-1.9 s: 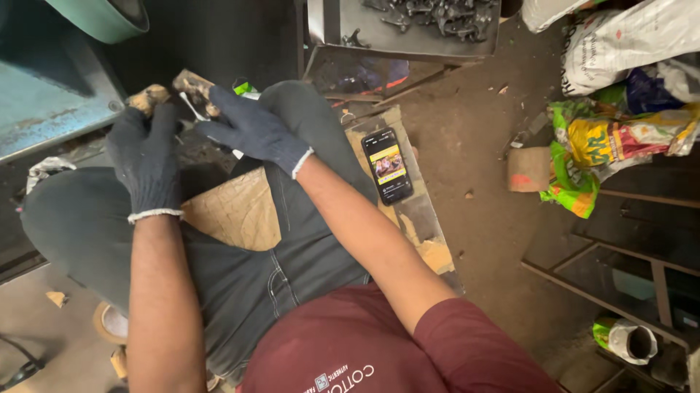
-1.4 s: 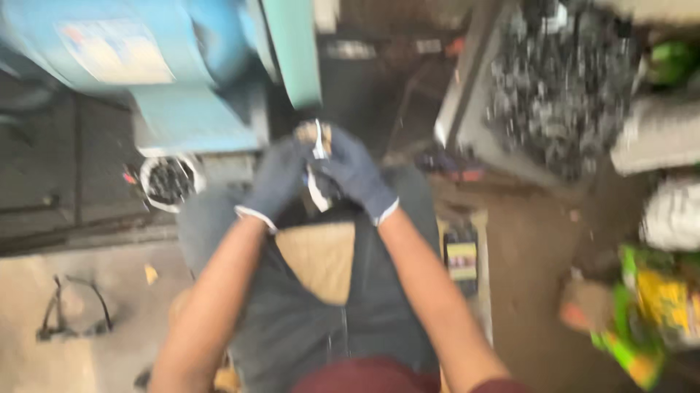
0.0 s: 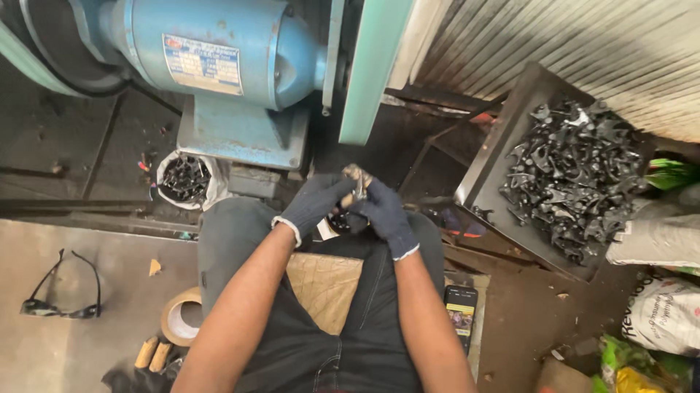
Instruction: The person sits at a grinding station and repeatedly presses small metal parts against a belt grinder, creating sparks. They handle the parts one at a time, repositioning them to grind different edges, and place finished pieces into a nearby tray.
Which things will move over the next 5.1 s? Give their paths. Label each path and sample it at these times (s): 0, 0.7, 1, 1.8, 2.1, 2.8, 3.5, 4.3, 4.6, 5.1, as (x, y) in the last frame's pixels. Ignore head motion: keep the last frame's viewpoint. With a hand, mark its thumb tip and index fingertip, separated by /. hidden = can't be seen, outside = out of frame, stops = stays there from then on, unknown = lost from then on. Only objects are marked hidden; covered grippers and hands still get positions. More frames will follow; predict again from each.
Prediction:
small forked metal part: (359, 187) (365, 171) (367, 178) (352, 189) hidden hidden hidden hidden hidden hidden
small forked metal part: (482, 213) (482, 213) (482, 213) (482, 213) (487, 210) (374, 210) (342, 160) (376, 181) (354, 157) (368, 177)
left hand: (349, 179)/(350, 194) (350, 173)/(350, 173) (359, 180)/(353, 186) (359, 193)/(353, 188) (392, 214)/(392, 208) (363, 220)/(365, 199) (332, 162)/(324, 165) (365, 183)/(358, 186) (350, 158)/(347, 158) (362, 179)/(349, 180)
right hand: (352, 204)/(350, 173) (354, 185)/(356, 161) (376, 174)/(384, 159) (445, 186)/(453, 177) (494, 209)/(500, 203) (371, 214)/(369, 210) (346, 165)/(344, 164) (378, 187)/(378, 177) (364, 162)/(360, 158) (373, 185)/(375, 177)

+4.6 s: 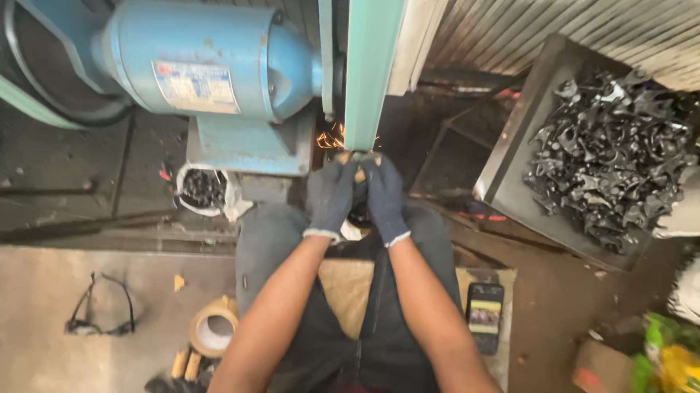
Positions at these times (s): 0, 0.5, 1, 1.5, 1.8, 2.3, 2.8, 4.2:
small forked metal part: (359, 158) (375, 179) (355, 160) (369, 159) (369, 170) (371, 171) (362, 183) (355, 158)
left hand: (355, 160)/(352, 159) (368, 181)/(356, 182) (348, 161)/(353, 163) (364, 162)/(360, 168) (361, 177)/(361, 164) (358, 177)/(361, 164) (350, 176)/(356, 162) (348, 165)/(341, 168)
right hand: (370, 162)/(366, 157) (382, 185)/(383, 176) (365, 162)/(363, 155) (377, 168)/(379, 165) (373, 174)/(374, 168) (372, 178)/(370, 174) (356, 193)/(373, 180) (364, 163)/(364, 158)

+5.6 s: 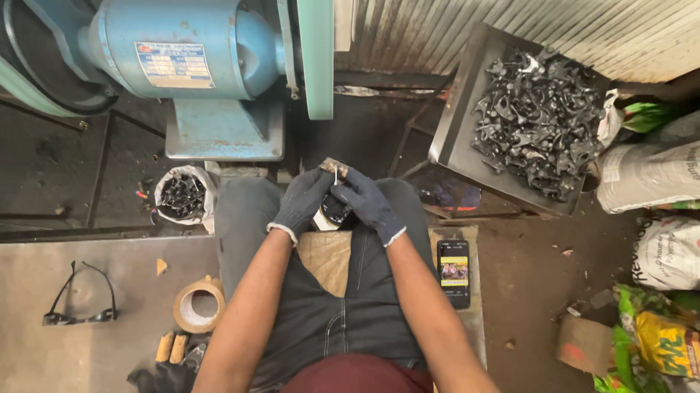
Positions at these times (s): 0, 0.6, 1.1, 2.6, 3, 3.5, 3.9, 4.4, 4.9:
small forked metal part: (336, 178) (325, 144) (330, 148) (336, 149) (338, 134) (331, 164) hidden hidden hidden
small forked metal part: hidden hidden hidden hidden hidden hidden (464, 152) (368, 187) (348, 186)
left hand: (333, 172)/(337, 176) (320, 150)/(326, 153) (321, 148)/(323, 147) (331, 154)/(331, 163) (338, 147)/(346, 144) (339, 168)/(332, 165) (360, 184)/(353, 186) (364, 207)/(368, 185) (345, 190)/(348, 175)
right hand: (333, 188)/(328, 164) (321, 147)/(318, 149) (325, 156)/(323, 140) (339, 151)/(337, 137) (346, 119)/(347, 112) (459, 143)/(482, 138) (458, 157)/(468, 153) (382, 201)/(392, 162) (442, 225)/(445, 205)

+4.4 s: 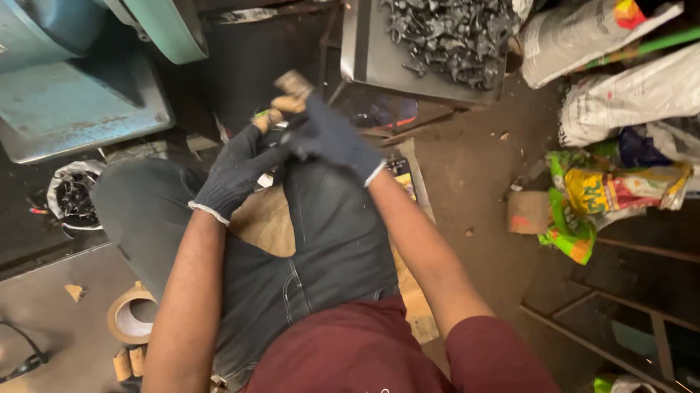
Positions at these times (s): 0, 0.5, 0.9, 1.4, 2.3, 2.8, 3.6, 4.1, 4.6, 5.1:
small forked metal part: (278, 129) (253, 135) (254, 125) (248, 121) (246, 120) (246, 118) (260, 127) (210, 95) (232, 84) (209, 86)
left hand: (280, 153)/(278, 127) (250, 140)/(249, 121) (247, 139)/(255, 116) (242, 139)/(247, 119) (245, 132)/(249, 111) (244, 129)/(246, 109) (254, 143)/(246, 120) (198, 97)/(192, 105) (231, 82)/(233, 77) (202, 93)/(196, 93)
right hand: (298, 141)/(296, 91) (372, 148)/(370, 125) (412, 193)/(421, 181) (419, 175)/(412, 166) (423, 174)/(415, 169) (425, 175)/(417, 169) (269, 142)/(266, 138) (217, 100)/(215, 104) (254, 82)/(254, 78) (223, 87)/(217, 87)

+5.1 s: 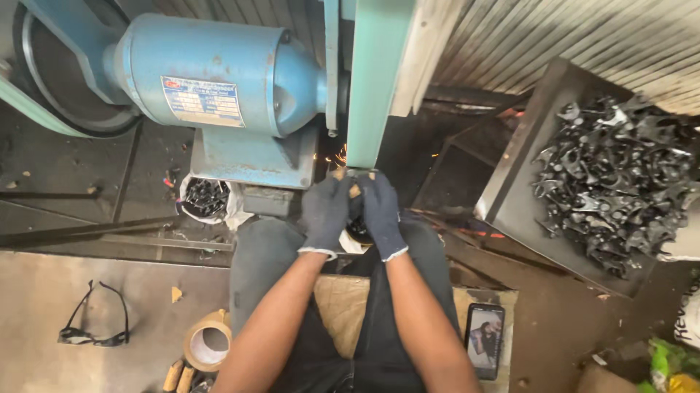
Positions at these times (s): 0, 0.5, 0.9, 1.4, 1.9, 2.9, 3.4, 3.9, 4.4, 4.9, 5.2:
small forked metal part: (355, 174) (377, 192) (364, 175) (362, 177) (373, 187) (381, 171) (359, 192) (365, 175) (381, 172) (370, 200) (373, 216)
left hand: (349, 179)/(342, 174) (373, 199)/(359, 201) (357, 181)/(357, 178) (356, 178)/(352, 185) (365, 190)/(365, 201) (379, 183)/(374, 170) (351, 186)/(350, 192) (357, 180)/(353, 182) (375, 182)/(374, 184) (357, 202)/(357, 198) (366, 211)/(376, 212)
right hand: (367, 179)/(361, 175) (386, 197)/(387, 187) (373, 185)/(372, 182) (367, 185)/(363, 182) (378, 196)/(386, 202) (385, 177)/(379, 179) (366, 196)/(363, 197) (372, 180)/(368, 179) (390, 169)/(385, 172) (363, 219)/(375, 189) (368, 233)/(366, 196)

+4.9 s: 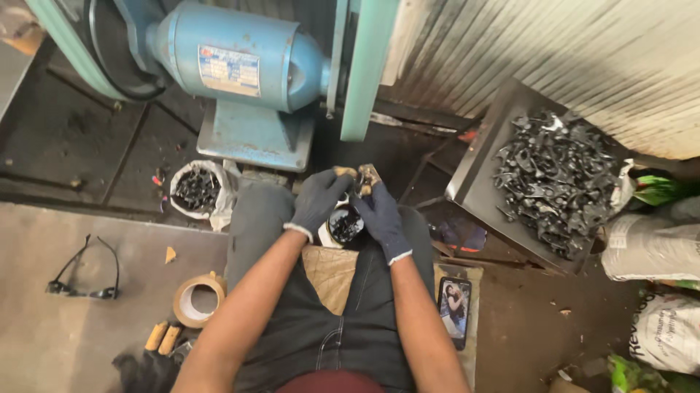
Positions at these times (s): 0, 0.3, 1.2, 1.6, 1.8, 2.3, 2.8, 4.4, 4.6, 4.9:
small forked metal part: (359, 181) (361, 189) (353, 176) (350, 162) (352, 179) (351, 162) (359, 175) hidden hidden hidden
left hand: (348, 179)/(347, 179) (356, 182)/(363, 187) (346, 177)/(344, 183) (343, 164)/(341, 163) (346, 176)/(348, 182) (354, 172)/(353, 168) (358, 177)/(352, 184) unknown
right hand: (352, 197)/(363, 173) (356, 203)/(356, 173) (351, 182)/(350, 164) (342, 169)/(341, 165) (351, 194)/(349, 168) (345, 163)/(341, 158) (367, 175)/(372, 165) unknown

